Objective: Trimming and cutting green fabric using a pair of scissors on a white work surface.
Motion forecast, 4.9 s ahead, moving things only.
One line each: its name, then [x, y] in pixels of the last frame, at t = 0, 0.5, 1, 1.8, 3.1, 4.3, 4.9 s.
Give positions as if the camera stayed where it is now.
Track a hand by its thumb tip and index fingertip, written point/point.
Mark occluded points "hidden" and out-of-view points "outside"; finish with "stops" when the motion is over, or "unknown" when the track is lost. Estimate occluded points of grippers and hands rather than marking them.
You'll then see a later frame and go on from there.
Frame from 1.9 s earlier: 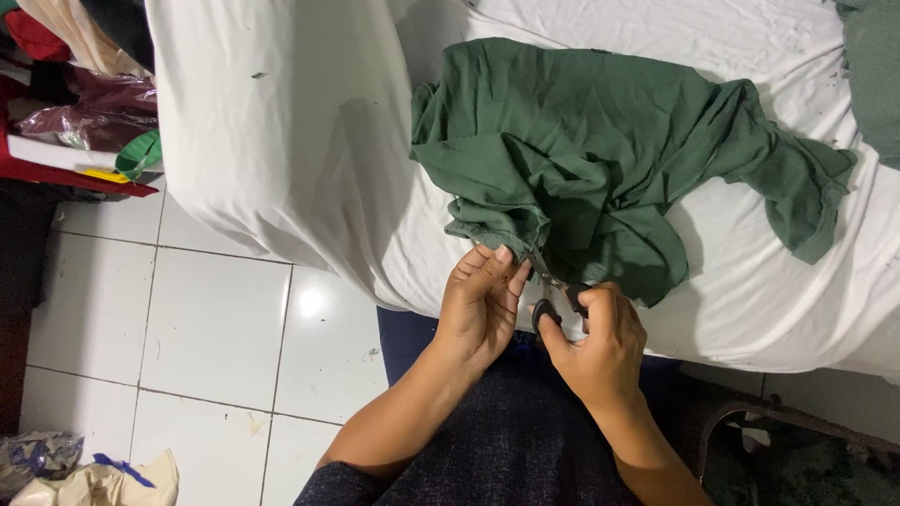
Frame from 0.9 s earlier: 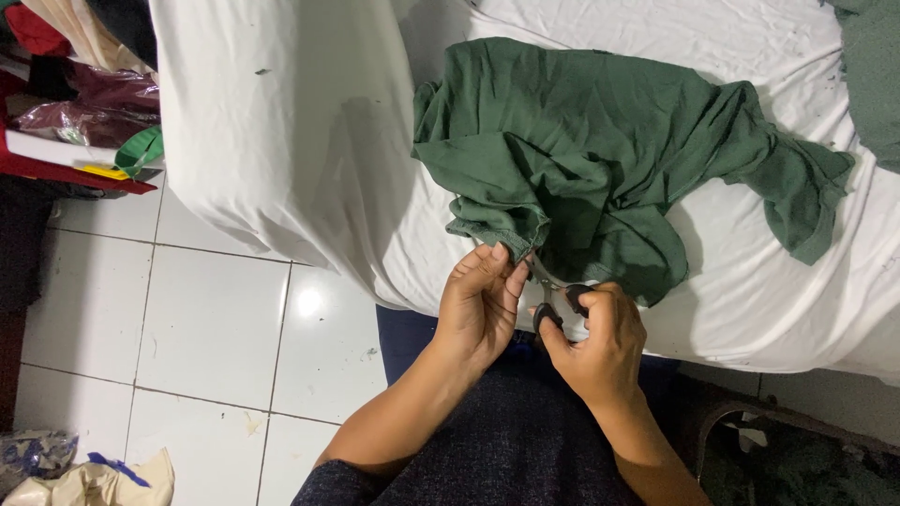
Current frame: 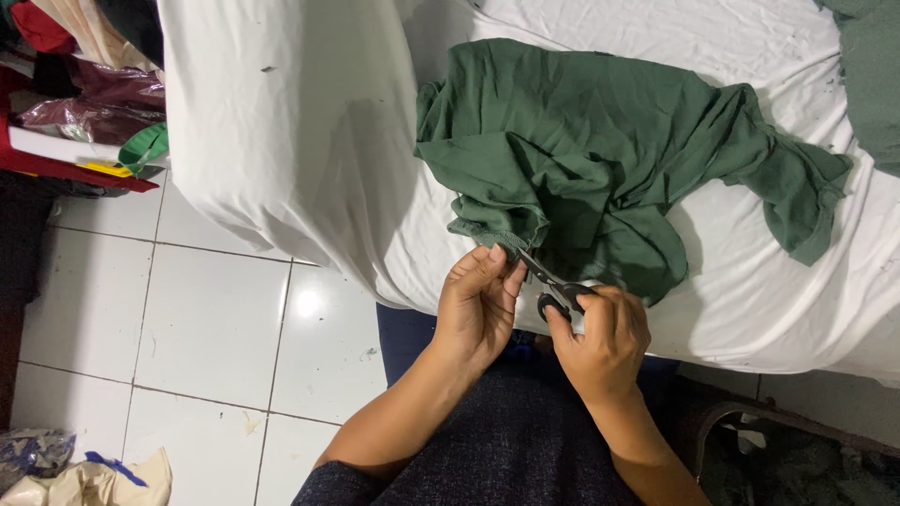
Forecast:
left hand: [496, 249]/[500, 259] [496, 250]/[499, 256] [497, 246]/[502, 251] [515, 254]/[508, 241] [516, 256]/[513, 235] [511, 259]/[499, 242] [510, 255]/[497, 242]

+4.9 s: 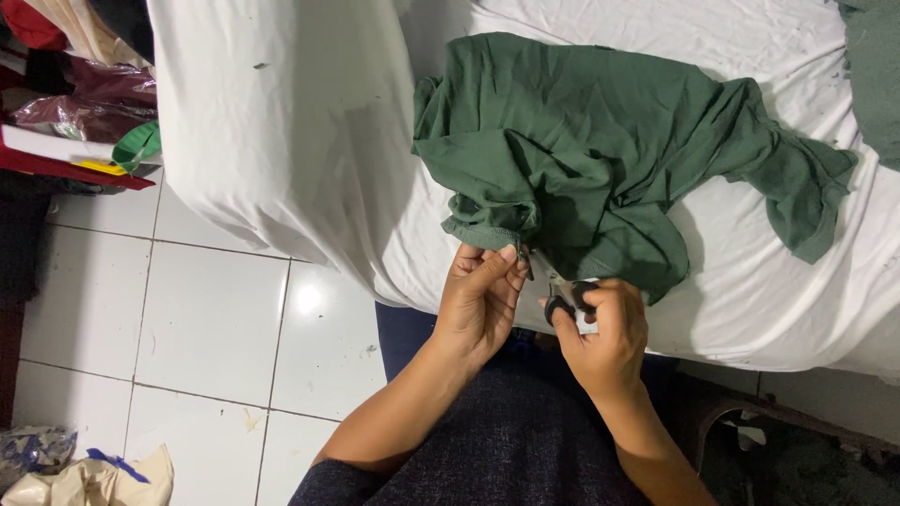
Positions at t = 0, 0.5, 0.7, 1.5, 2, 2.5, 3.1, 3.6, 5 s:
left hand: [509, 255]/[496, 241] [500, 255]/[495, 239] [500, 262]/[499, 245] [511, 266]/[504, 245] [517, 267]/[506, 247] [514, 269]/[505, 246] [510, 267]/[503, 245] [514, 267]/[504, 244] [521, 268]/[513, 247]
right hand: [556, 297]/[583, 305] [533, 303]/[563, 304] [529, 308]/[555, 309] [560, 312]/[587, 300] [566, 310]/[603, 291] [575, 310]/[606, 286] [576, 308]/[605, 288] [565, 311]/[598, 294] [559, 309]/[591, 299]

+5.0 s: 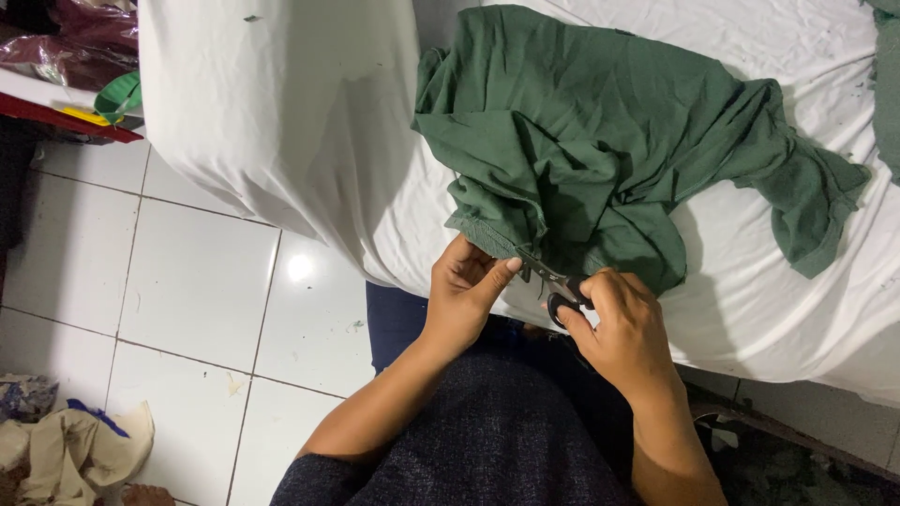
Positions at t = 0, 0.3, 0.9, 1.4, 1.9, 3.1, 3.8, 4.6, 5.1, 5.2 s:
black-handled scissors: [560, 287] [553, 289] [551, 285] [552, 283] [551, 282] [545, 281] [572, 272] [597, 274] [551, 282] [549, 282]
left hand: [517, 260]/[510, 238] [501, 245]/[508, 237] [509, 255]/[511, 238] [513, 256]/[513, 238] [510, 258]/[509, 238] [505, 246]/[505, 252] [503, 256]/[498, 252] [483, 253]/[464, 217] [486, 256]/[474, 220] [486, 258]/[474, 220]
right hand: [552, 305]/[585, 297] [546, 312]/[585, 300] [546, 308]/[588, 296] [545, 305]/[584, 293] [546, 305]/[581, 293] [537, 308]/[579, 290] [550, 290]/[577, 295] [558, 280]/[588, 280] [551, 305]/[579, 295] [550, 310]/[578, 291]

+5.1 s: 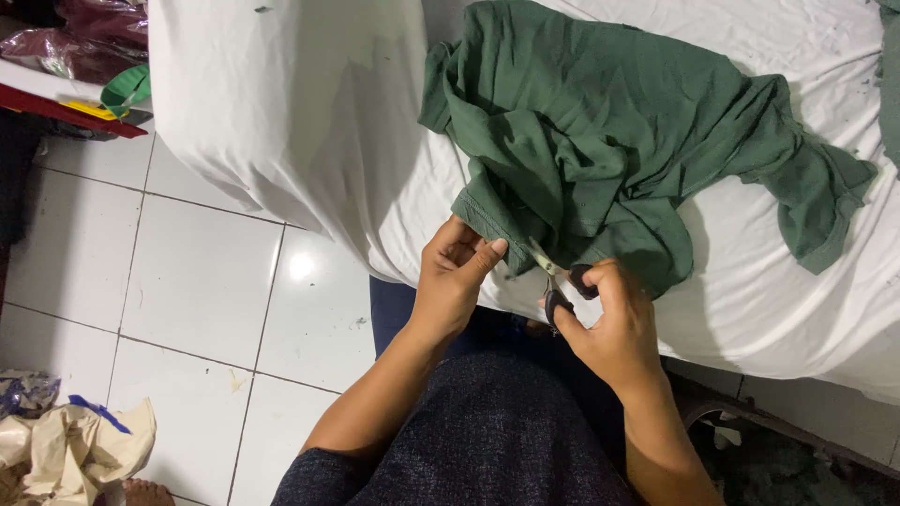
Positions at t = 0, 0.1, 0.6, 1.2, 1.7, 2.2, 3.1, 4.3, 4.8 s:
left hand: [492, 251]/[480, 215] [492, 252]/[480, 215] [492, 250]/[478, 209] [496, 244]/[482, 203] [497, 248]/[486, 215] [497, 251]/[486, 220] [534, 274]/[524, 241] [509, 245]/[499, 206] [514, 248]/[504, 205]
right hand: [557, 300]/[586, 289] [556, 305]/[585, 286] [548, 301]/[584, 288] [549, 302]/[580, 288] [551, 305]/[582, 292] [554, 298]/[582, 291] [536, 278]/[570, 277] [565, 308]/[586, 296] [550, 305]/[582, 296]

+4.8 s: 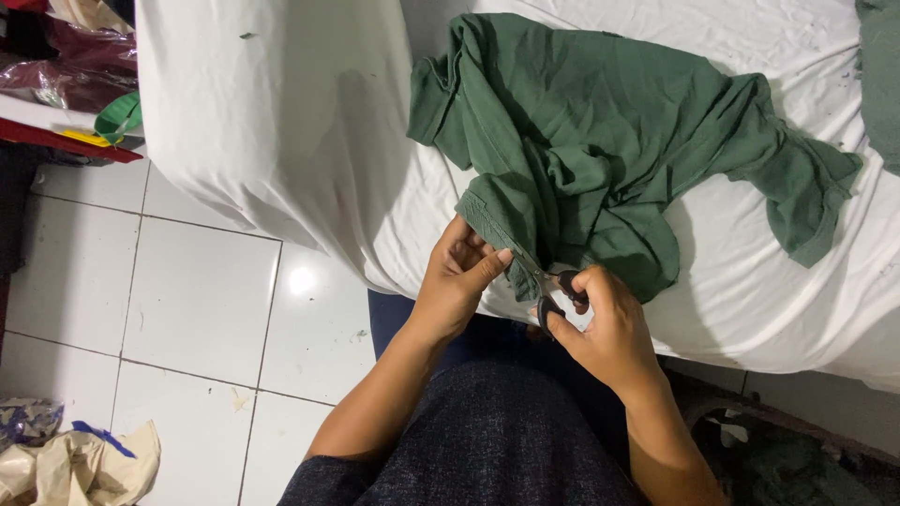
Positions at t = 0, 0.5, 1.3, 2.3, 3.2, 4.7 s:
black-handled scissors: [550, 285] [551, 284] [552, 286] [552, 283] [551, 283] [576, 290]
left hand: [505, 255]/[493, 213] [501, 256]/[491, 218] [509, 253]/[500, 217] [509, 263]/[503, 222] [507, 258]/[503, 220] [518, 249]/[494, 192]
right hand: [545, 310]/[576, 299] [543, 307]/[577, 298] [544, 307]/[580, 301] [546, 312]/[582, 301] [547, 309]/[581, 298] [579, 315]/[604, 304]

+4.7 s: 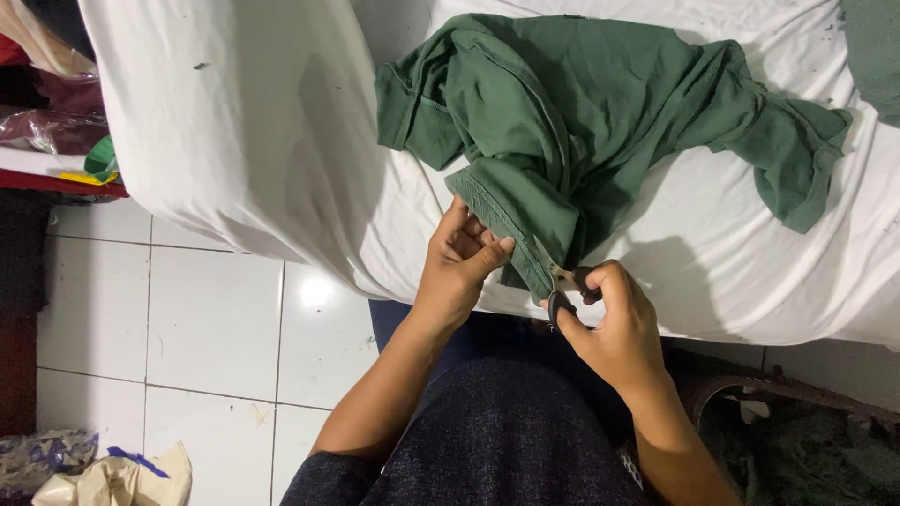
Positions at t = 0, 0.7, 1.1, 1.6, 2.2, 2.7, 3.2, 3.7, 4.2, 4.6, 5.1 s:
left hand: [501, 244]/[472, 189] [504, 257]/[478, 201] [504, 256]/[475, 200] [500, 248]/[479, 201] [503, 257]/[482, 209] [503, 246]/[486, 192] [495, 251]/[488, 216] [500, 252]/[493, 214] [499, 255]/[490, 217] stops
right hand: [567, 305]/[590, 291] [561, 299]/[588, 291] [554, 298]/[587, 293] [559, 307]/[588, 295] [550, 302]/[586, 294] [555, 307]/[583, 298] [542, 303]/[582, 294] [540, 301]/[582, 294] [555, 300]/[585, 292] stops

